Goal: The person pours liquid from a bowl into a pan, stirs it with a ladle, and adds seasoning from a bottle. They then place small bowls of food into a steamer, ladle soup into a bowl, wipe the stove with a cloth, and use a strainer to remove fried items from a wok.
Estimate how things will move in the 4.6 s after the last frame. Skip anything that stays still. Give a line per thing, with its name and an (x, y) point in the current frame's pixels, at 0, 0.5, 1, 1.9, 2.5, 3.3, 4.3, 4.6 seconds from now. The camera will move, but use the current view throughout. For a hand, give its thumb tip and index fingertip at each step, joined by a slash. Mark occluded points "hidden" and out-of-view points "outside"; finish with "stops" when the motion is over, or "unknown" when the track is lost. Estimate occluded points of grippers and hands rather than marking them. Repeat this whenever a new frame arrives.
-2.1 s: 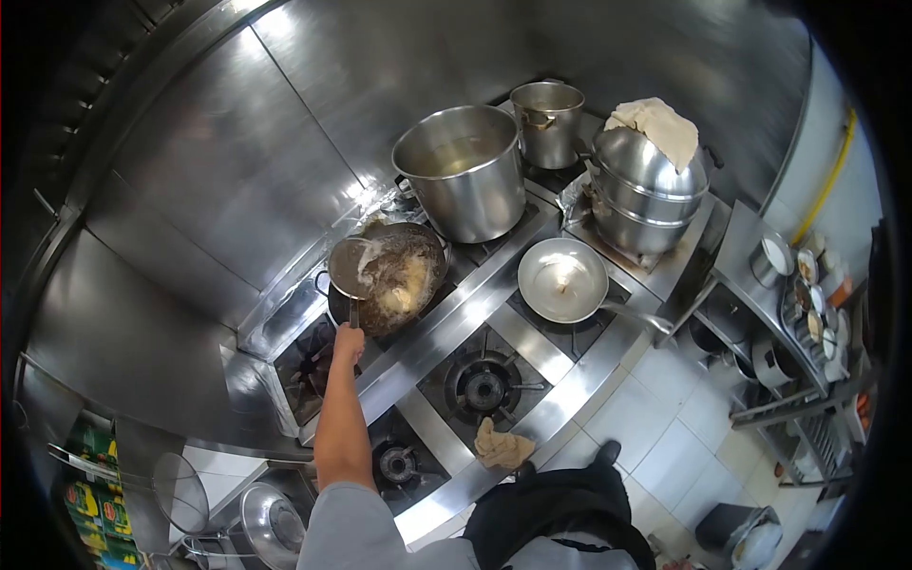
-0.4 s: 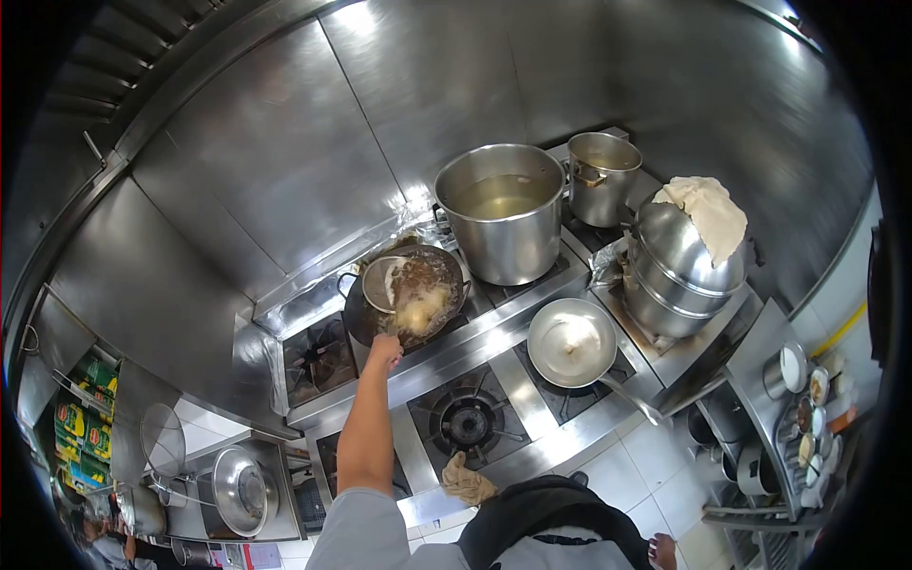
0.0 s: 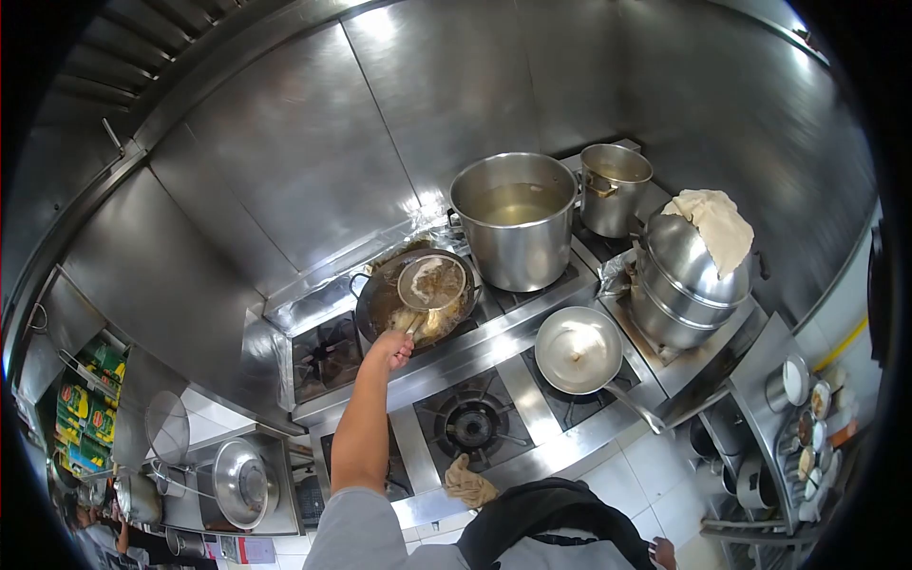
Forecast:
round metal mesh strainer: (430, 284) (377, 279) (392, 302) (406, 292) (402, 289) (371, 295) (416, 304) (375, 283)
golden fried food pieces: (439, 313) (439, 313) (439, 313) (427, 305) (456, 303) stops
left hand: (410, 334)/(407, 334) (347, 343)/(346, 334) (376, 359)/(377, 358) (392, 360)/(393, 353) (399, 363)/(396, 354) (344, 355)/(340, 345) (400, 366)/(400, 364) (367, 356)/(368, 347)

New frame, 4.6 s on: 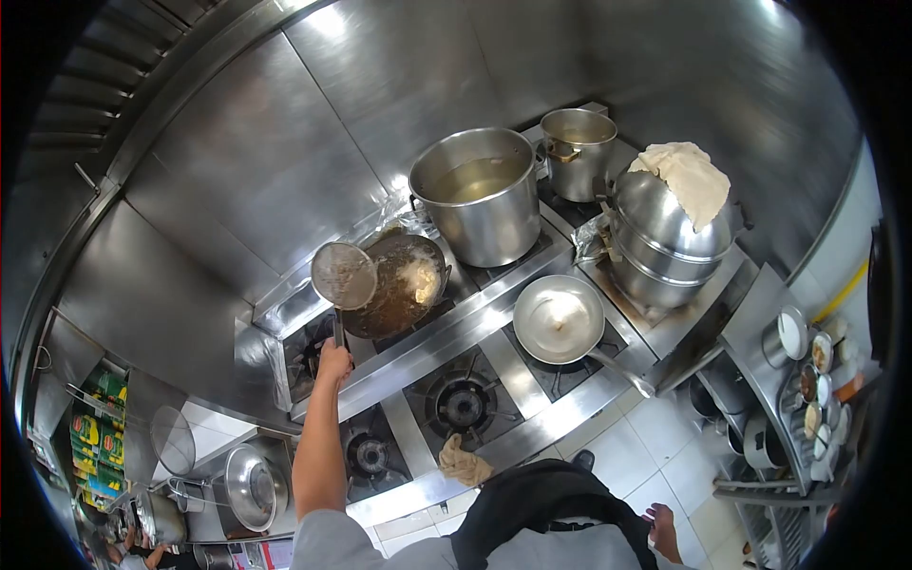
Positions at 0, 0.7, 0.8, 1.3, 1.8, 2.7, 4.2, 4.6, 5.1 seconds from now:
round metal mesh strainer: (343, 276) (374, 283) (382, 284) (388, 296) (361, 292) (370, 277) (362, 286) (331, 283) (383, 286)
golden fried food pieces: (420, 281) (420, 281) (420, 281) (412, 293) (393, 294) (410, 293) stops
left hand: (344, 348)/(344, 339) (378, 339)/(378, 334) (383, 342)/(384, 337) (370, 359)/(368, 348) (360, 362)/(362, 348) (364, 355)/(365, 342) (363, 363)/(361, 347) (341, 350)/(332, 339) (388, 337)/(386, 339)
right hand: (655, 502)/(652, 500) (658, 521)/(655, 517) (656, 521)/(654, 518) (657, 501)/(655, 498) (651, 501)/(650, 499) (649, 509)/(648, 507) (649, 497)/(648, 495) (649, 496)/(648, 495) (645, 504)/(644, 501)

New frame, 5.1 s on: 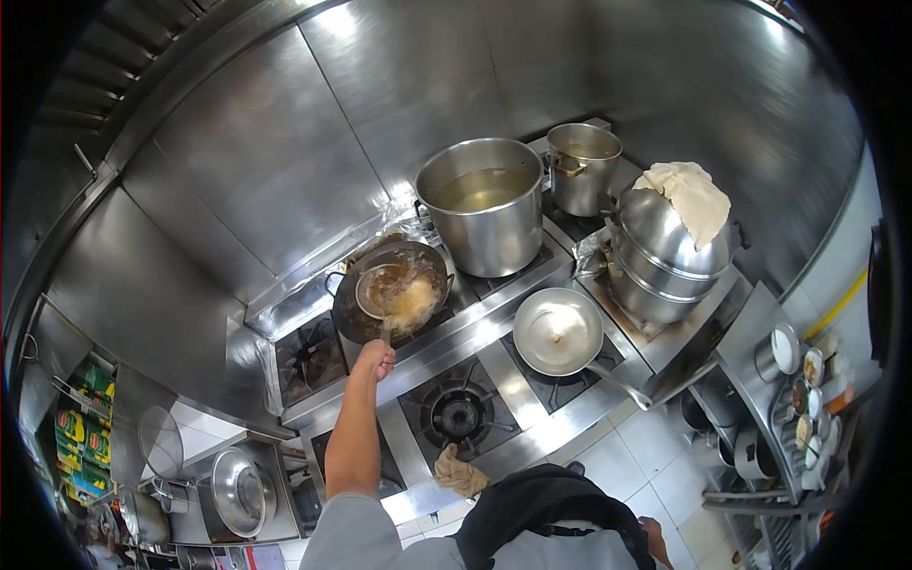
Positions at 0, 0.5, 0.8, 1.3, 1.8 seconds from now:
round metal mesh strainer: (385, 292) (385, 287) (368, 290) (350, 285) (352, 294)
left hand: (388, 344)/(387, 346) (379, 357)/(379, 347) (370, 371)/(368, 353) (353, 362)/(351, 346) (368, 343)/(370, 342)

